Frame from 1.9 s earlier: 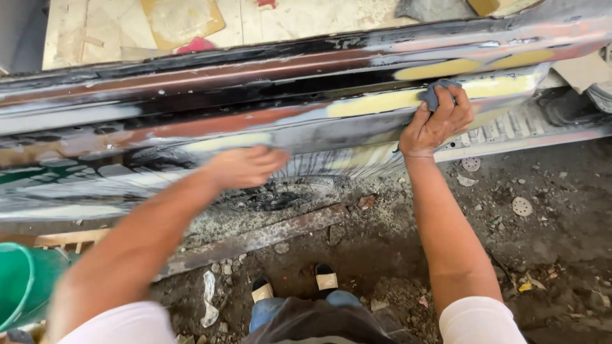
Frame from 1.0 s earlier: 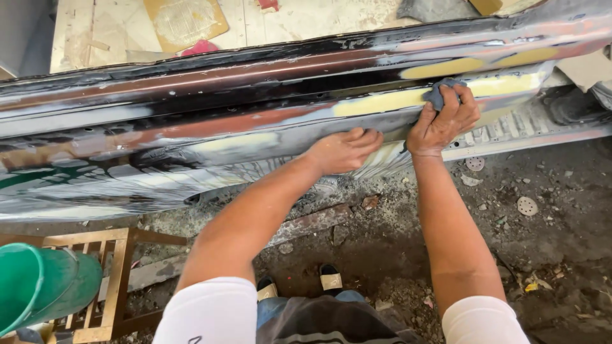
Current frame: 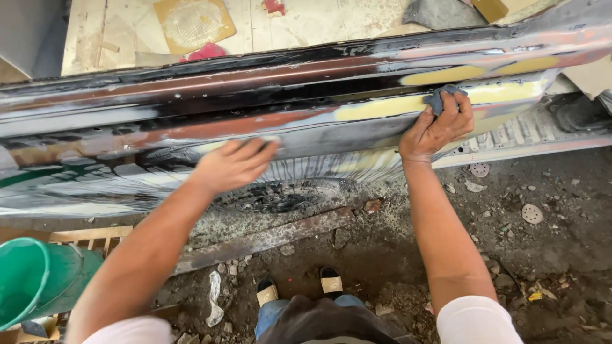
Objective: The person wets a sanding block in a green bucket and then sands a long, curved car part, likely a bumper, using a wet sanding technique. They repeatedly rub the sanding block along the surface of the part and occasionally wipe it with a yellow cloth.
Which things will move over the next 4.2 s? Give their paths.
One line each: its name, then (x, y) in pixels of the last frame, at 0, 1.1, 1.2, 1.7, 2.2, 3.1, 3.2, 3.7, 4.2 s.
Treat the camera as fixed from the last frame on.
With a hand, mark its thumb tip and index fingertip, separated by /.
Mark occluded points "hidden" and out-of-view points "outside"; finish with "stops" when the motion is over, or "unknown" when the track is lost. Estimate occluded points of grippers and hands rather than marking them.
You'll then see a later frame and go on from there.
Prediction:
dark sanding block with sandpaper: (260, 148) (223, 156) (203, 159) (268, 149) (378, 133) (259, 161) (277, 157) (285, 158) (351, 139)
grey and yellow cloth: (443, 98) (441, 101) (443, 99) (441, 101) (430, 105) (436, 113) (437, 115) (440, 119) (434, 116)
left hand: (261, 159)/(266, 151) (234, 166)/(236, 162) (219, 166)/(214, 167) (275, 158)/(275, 157) (372, 148)/(380, 141) (258, 177)/(262, 172) (269, 172)/(282, 165) (281, 173)/(291, 168) (345, 145)/(356, 142)
right hand: (428, 108)/(440, 92) (428, 108)/(441, 94) (429, 107)/(442, 95) (421, 114)/(447, 96) (412, 120)/(440, 100) (416, 125)/(446, 106) (415, 127)/(446, 110) (418, 132)/(448, 112) (420, 142)/(447, 115)

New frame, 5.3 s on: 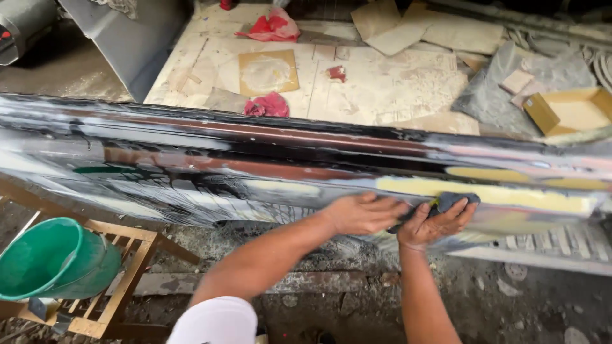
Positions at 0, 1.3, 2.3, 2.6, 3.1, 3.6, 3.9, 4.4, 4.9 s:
dark sanding block with sandpaper: (394, 210) (362, 200) (374, 197) (253, 173) (216, 168) (220, 166) (226, 168) (399, 207) (347, 213)
grey and yellow cloth: (453, 203) (511, 225) (471, 203) (364, 194) (299, 178) (418, 217) (418, 210) (468, 219) (461, 220)
left hand: (373, 216)/(391, 212) (357, 207)/(367, 207) (360, 210)/(376, 196) (260, 187)/(255, 171) (225, 175)/(216, 163) (229, 172)/(222, 161) (233, 178)/(226, 165) (391, 214)/(406, 207) (340, 221)/(351, 212)
right hand: (431, 203)/(469, 198) (497, 223)/(536, 231) (462, 209)/(488, 199) (343, 192)/(363, 177) (309, 196)/(289, 182) (402, 208)/(425, 226) (418, 206)/(441, 223) (493, 218)/(502, 218) (500, 225)/(495, 208)

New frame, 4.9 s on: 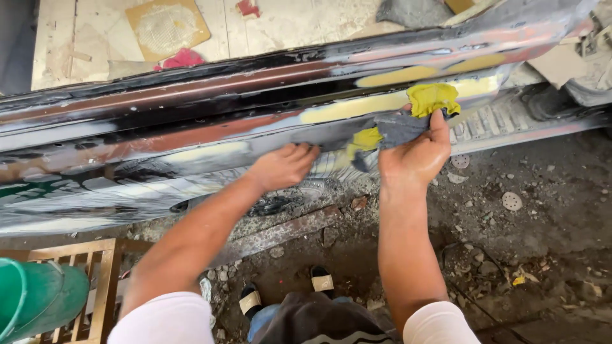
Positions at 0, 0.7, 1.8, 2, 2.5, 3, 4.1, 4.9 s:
dark sanding block with sandpaper: (304, 155) (303, 141) (354, 143) (248, 159) (310, 147) (335, 133) (299, 142) (246, 142)
grey and yellow cloth: (409, 119) (414, 103) (384, 105) (389, 100) stops
left hand: (300, 165)/(308, 152) (294, 152)/(309, 144) (338, 157)/(342, 146) (240, 173)/(250, 165) (296, 157)/(303, 150) (325, 146)/(336, 135) (291, 153)/(307, 149) (247, 151)/(256, 139)
right hand: (443, 111)/(435, 96) (409, 109)/(427, 97) (377, 109)/(393, 91) (381, 107)/(396, 91) (381, 106)/(396, 90) (385, 103)/(400, 88) (387, 107)/(402, 91) (384, 109)/(397, 94)

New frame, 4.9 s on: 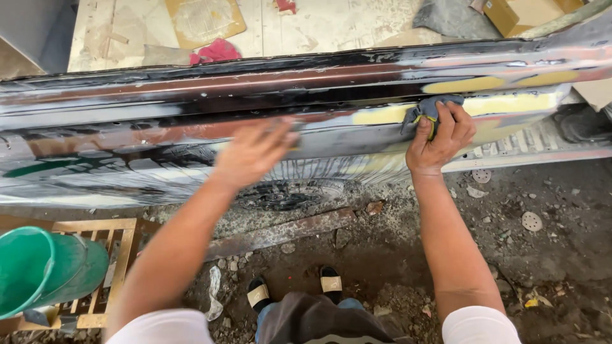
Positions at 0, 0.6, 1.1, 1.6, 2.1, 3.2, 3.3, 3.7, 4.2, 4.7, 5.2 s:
dark sanding block with sandpaper: (282, 136) (249, 134) (283, 137) (399, 116) (417, 113) (188, 142) (188, 148) (235, 151) (323, 170) (194, 222) (81, 298)
grey and yellow cloth: (429, 111) (431, 113) (430, 113) (450, 112) (481, 108) (406, 129) (457, 145) (321, 164) (342, 169) (215, 206) (102, 271)
left hand: (281, 145)/(293, 134) (251, 149)/(253, 131) (280, 147)/(286, 132) (386, 135)/(401, 115) (403, 128)/(416, 110) (205, 149)/(186, 137) (204, 149)/(185, 138) (251, 155)/(232, 144) (331, 177)/(318, 162) (205, 221)/(191, 212) (82, 296)/(72, 290)
right hand: (424, 117)/(438, 104) (428, 116)/(441, 103) (426, 119)/(438, 107) (450, 115)/(463, 104) (476, 113)/(490, 102) (392, 135)/(410, 120) (439, 141)/(459, 152) (344, 155)/(326, 147) (351, 158)/(345, 153) (213, 186)/(200, 198) (88, 257)/(85, 266)

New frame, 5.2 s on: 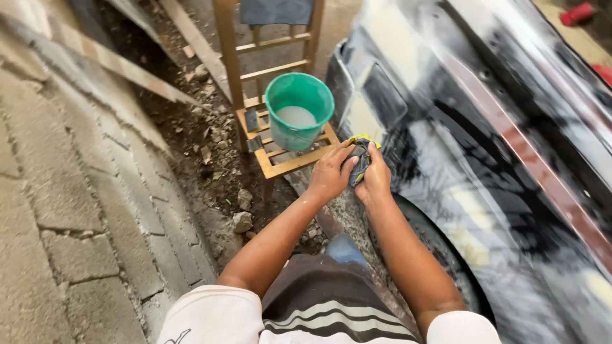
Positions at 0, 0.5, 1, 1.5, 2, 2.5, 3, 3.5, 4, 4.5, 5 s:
dark sanding block with sandpaper: (351, 158) (288, 94) (280, 79) (280, 72) (281, 81) (284, 110) hidden hidden hidden hidden hidden
grey and yellow cloth: (361, 157) (298, 93) (291, 81) (300, 95) (295, 92) (295, 108) (288, 102) (280, 95) (278, 96) (283, 123) (284, 112)
left hand: (356, 160)/(352, 147) (297, 97)/(283, 87) (284, 75)/(279, 77) (282, 68)/(275, 66) (284, 76)/(281, 82) (287, 106)/(281, 113) (283, 122)/(278, 123) (284, 113)/(280, 114) (288, 133)/(285, 132) (275, 124)/(275, 128) (280, 133)/(281, 140)
right hand: (373, 143)/(363, 143) (304, 83)/(298, 82) (293, 69)/(290, 70) (296, 97)/(303, 94) (292, 98)/(294, 91) (289, 112)/(291, 112) (293, 122)/(296, 121) (280, 91)/(281, 89) (275, 96)/(275, 93) (285, 113)/(289, 116) (286, 115)/(286, 106)

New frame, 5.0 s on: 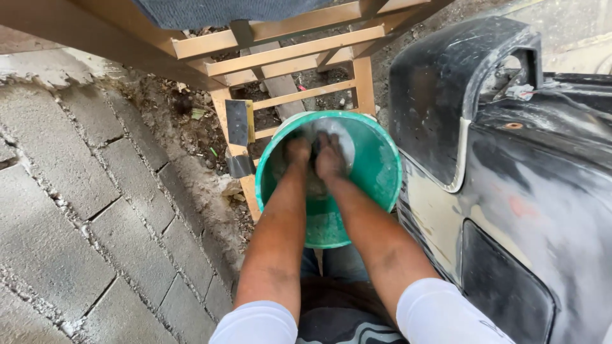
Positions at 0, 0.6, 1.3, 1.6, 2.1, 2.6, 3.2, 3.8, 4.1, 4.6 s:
dark sanding block with sandpaper: hidden hidden hidden hidden (330, 203) (342, 285) (321, 233) outside hidden outside
grey and yellow cloth: (318, 144) (326, 145) (340, 158) (333, 156) (351, 214) (377, 267) (378, 323) outside hidden outside
left hand: (304, 142)/(304, 149) (303, 139)/(303, 143) (311, 147)/(311, 156) (324, 163)/(334, 165) (330, 209)/(336, 204) (327, 286)/(340, 266) (322, 228)/(333, 210) outside unknown
right hand: (321, 152)/(323, 129) (328, 164)/(337, 133) (342, 179)/(338, 163) (344, 158)/(338, 146) (359, 218)/(347, 205) (398, 259)/(404, 241) (371, 330)/(376, 275) outside unknown

